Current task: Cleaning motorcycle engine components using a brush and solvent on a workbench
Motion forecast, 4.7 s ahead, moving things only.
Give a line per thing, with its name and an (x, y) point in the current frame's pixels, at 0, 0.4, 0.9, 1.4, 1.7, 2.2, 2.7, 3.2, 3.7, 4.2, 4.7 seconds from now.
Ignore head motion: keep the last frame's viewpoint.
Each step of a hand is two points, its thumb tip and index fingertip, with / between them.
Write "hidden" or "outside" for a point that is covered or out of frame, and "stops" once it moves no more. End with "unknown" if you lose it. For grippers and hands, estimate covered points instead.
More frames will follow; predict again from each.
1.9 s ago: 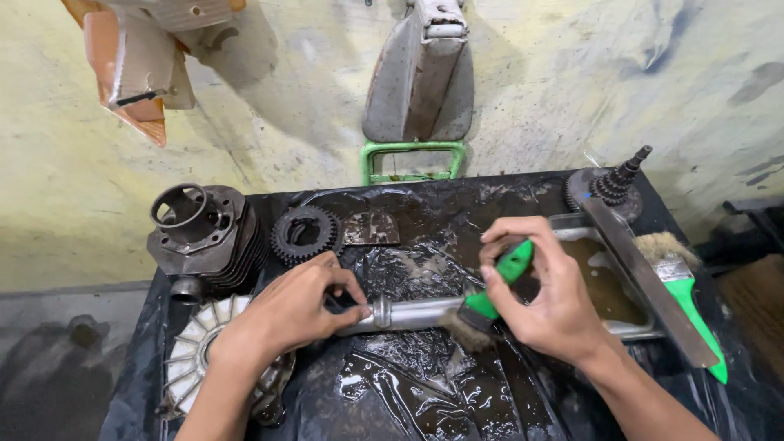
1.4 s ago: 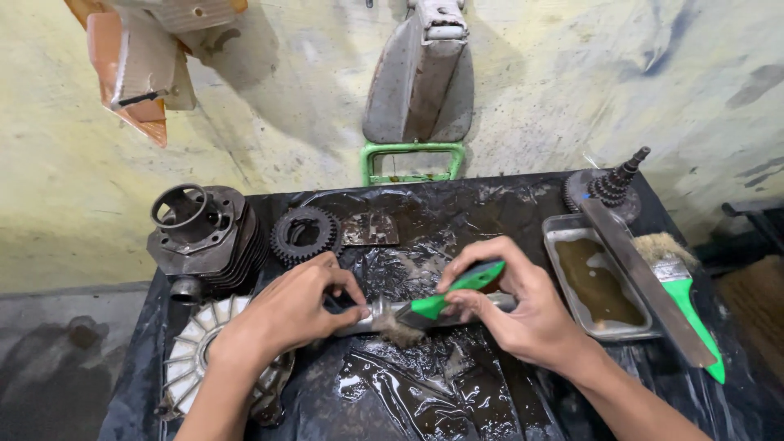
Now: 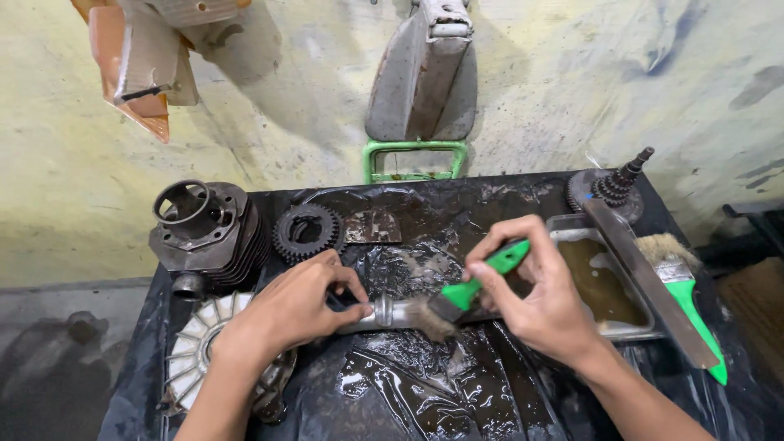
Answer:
green and black handled paintbrush: (469, 289) (475, 271) (475, 269) (468, 271) (457, 274) (569, 267) (582, 252) (585, 257) (588, 257) (610, 255) (622, 248)
silver metal pipe with curved ends: (428, 312) (429, 310) (429, 308) (430, 311) (429, 312) (429, 311) (431, 311) (433, 318) (447, 330) (473, 337) (474, 340)
left hand: (366, 315)/(362, 306) (365, 316)/(362, 307) (365, 311)/(363, 302) (360, 313)/(359, 305) (362, 312)/(361, 304) (369, 313)/(363, 299) (432, 327)/(405, 301) (448, 340)/(403, 305) (469, 334)/(428, 329) (502, 326)/(442, 322) (484, 318)/(505, 312)
right hand: (472, 269)/(488, 248) (495, 262)/(511, 248) (501, 259)/(508, 242) (488, 266)/(496, 246) (478, 267)/(482, 245) (578, 213)/(586, 212) (596, 209)/(594, 210) (597, 210)/(591, 215) (604, 212)/(602, 213) (632, 207)/(632, 208) (646, 203)/(649, 204)

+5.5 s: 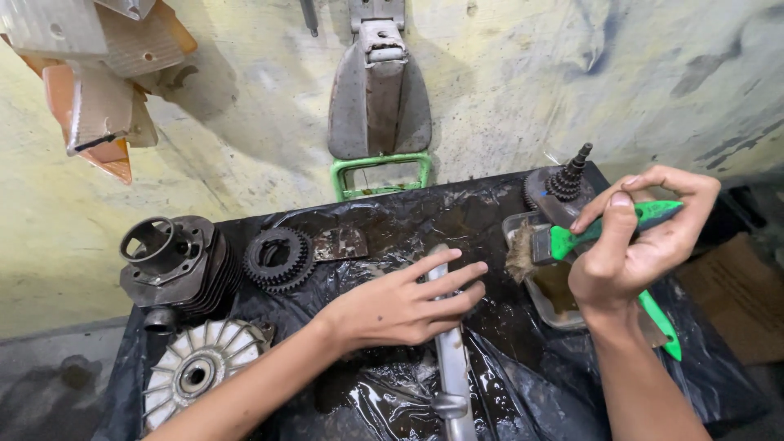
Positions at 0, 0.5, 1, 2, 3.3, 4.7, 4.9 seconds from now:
green and black handled paintbrush: (588, 233) (583, 234) (575, 236) (489, 263) (423, 272) (390, 275) (388, 276)
silver metal pipe with curved ends: (448, 343) (418, 330) (389, 335) (389, 312) (378, 310) stops
left hand: (463, 325)/(470, 305) (384, 316)/(383, 300) (360, 372)/(351, 350) (382, 329)/(349, 305) (367, 324)/(354, 298) (340, 294)/(325, 288) (359, 308)/(342, 275)
right hand: (625, 191)/(640, 188) (619, 192)/(634, 190) (606, 192)/(621, 189) (494, 227)/(493, 209) (429, 245)/(425, 237) (414, 275)/(403, 268) (412, 274)/(405, 271)

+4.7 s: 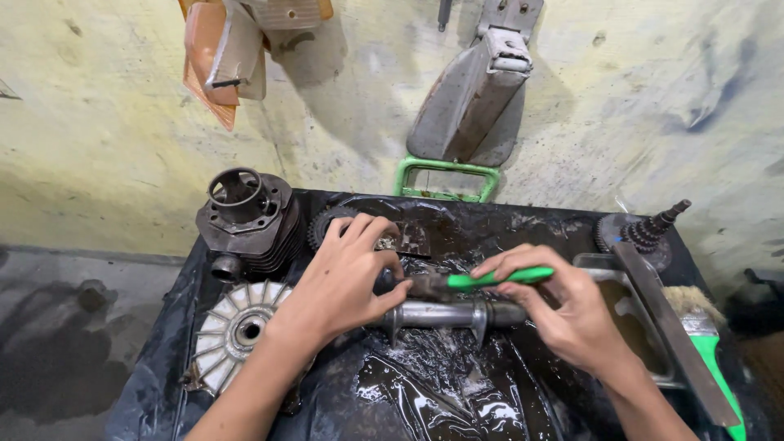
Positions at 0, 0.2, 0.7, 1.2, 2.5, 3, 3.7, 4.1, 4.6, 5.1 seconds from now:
green and black handled paintbrush: (478, 281) (476, 281) (474, 280) (461, 293) (430, 288) (403, 314) (473, 289) (509, 290) (486, 277) (538, 255)
left hand: (410, 287)/(394, 278) (428, 305)/(417, 269) (447, 288)/(438, 270) (424, 224)/(421, 194) (384, 242)/(393, 219) (380, 244)/(394, 218) (402, 245)/(396, 240) (410, 254)/(392, 260) (403, 274)/(379, 286) (431, 335)/(423, 304)
right hand: (503, 287)/(495, 276) (501, 285)/(497, 280) (499, 284)/(489, 290) (503, 300)/(482, 310) (453, 309)/(471, 331) (420, 322)/(444, 335) (505, 300)/(523, 295) (537, 300)/(556, 293) (509, 277)/(520, 240) (566, 244)/(587, 224)

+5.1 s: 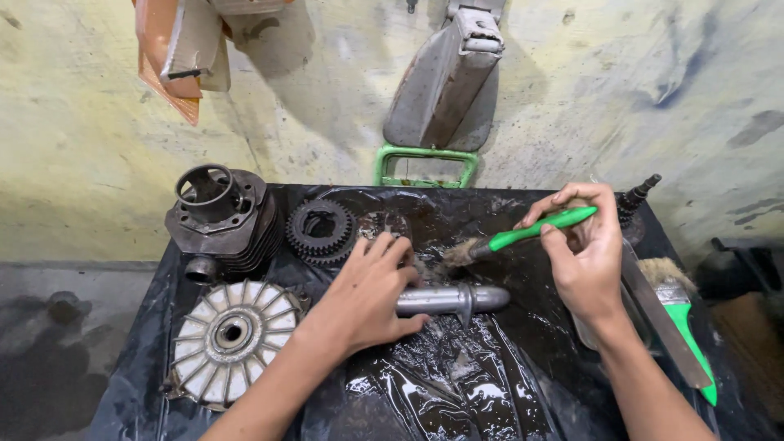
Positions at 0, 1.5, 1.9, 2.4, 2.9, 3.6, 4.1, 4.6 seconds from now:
green and black handled paintbrush: (517, 235) (484, 264) (481, 261) (465, 268) (501, 268) (481, 263) (485, 255) (465, 272)
left hand: (416, 321)/(406, 291) (373, 313)/(362, 300) (385, 319)/(363, 290) (365, 314)/(355, 298) (365, 317)/(357, 299) (369, 317)/(360, 296) (364, 317)/(366, 294) (364, 316)/(368, 295)
right hand: (544, 222)/(562, 201) (508, 248)/(525, 235) (506, 242)/(511, 235) (493, 259)/(504, 252) (516, 263)/(531, 255) (504, 242)/(514, 233) (512, 249)/(519, 232) (482, 272)/(489, 258)

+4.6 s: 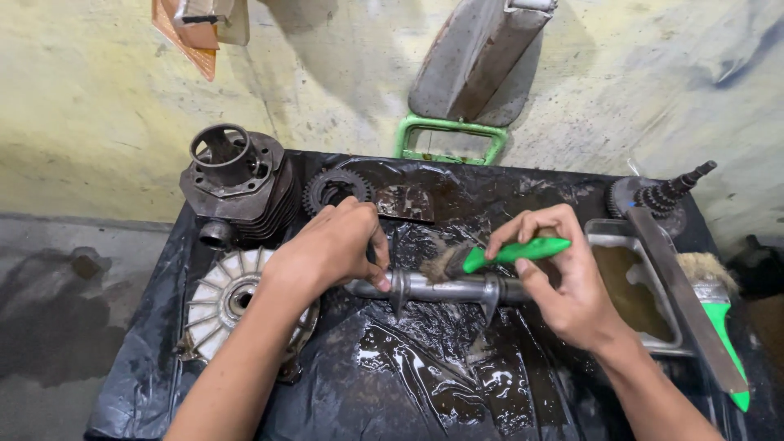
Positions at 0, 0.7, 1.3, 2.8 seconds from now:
green and black handled paintbrush: (496, 256) (492, 265) (546, 266) (605, 251)
right hand: (516, 257)/(524, 242) (514, 246)/(521, 224) (562, 227)/(579, 226) (620, 212)/(627, 197)

